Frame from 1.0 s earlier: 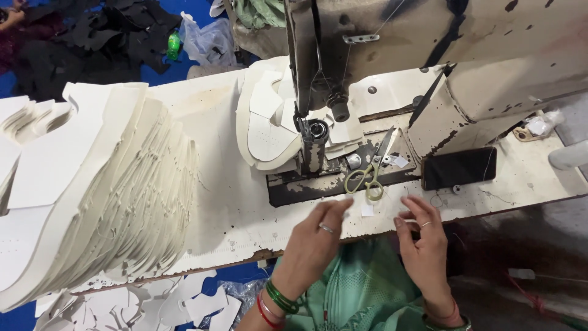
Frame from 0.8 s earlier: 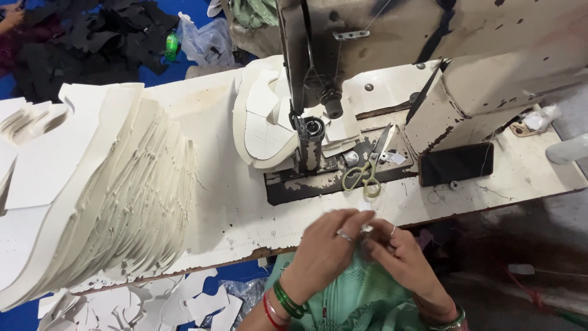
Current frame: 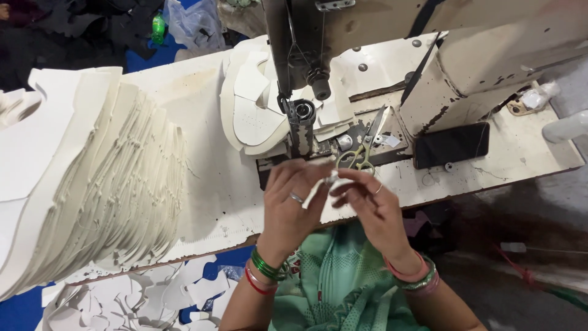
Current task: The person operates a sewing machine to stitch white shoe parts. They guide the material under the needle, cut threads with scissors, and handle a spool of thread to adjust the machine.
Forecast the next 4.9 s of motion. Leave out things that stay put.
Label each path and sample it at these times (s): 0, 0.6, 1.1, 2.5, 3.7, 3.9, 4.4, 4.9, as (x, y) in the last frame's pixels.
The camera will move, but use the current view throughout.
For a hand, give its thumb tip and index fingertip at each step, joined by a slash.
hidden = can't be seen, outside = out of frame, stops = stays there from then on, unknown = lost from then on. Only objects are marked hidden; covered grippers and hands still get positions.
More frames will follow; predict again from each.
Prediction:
small metal bobbin with white thread: (334, 175) (376, 175) (379, 172) hidden (309, 109) stops
left hand: (321, 183)/(325, 168) (335, 228)/(345, 216) (311, 286)/(340, 272) (310, 132)/(319, 108) (313, 232)/(313, 228) (296, 248)/(298, 238) (315, 225)/(316, 218) (316, 223)/(316, 218)
right hand: (347, 196)/(340, 175) (386, 178)/(380, 170) (389, 177)/(382, 168) (345, 233)/(336, 234) (325, 135)/(322, 132) (377, 155)/(378, 147) (377, 145)/(379, 137) (382, 155)/(386, 147)

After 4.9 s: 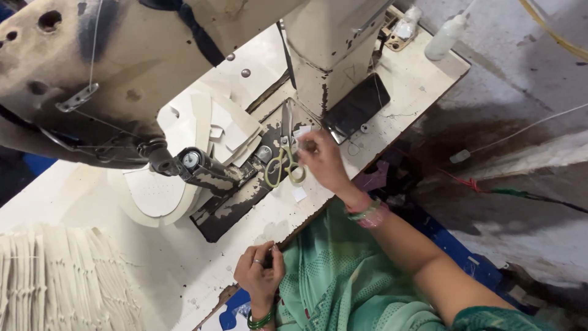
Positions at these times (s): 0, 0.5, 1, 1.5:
left hand: (273, 247)/(270, 243) (272, 247)/(269, 243) (264, 239)/(263, 231) (297, 227)/(311, 225)
right hand: (303, 149)/(303, 140) (384, 118)/(388, 115) (383, 148)/(383, 144) (403, 168)/(397, 168)

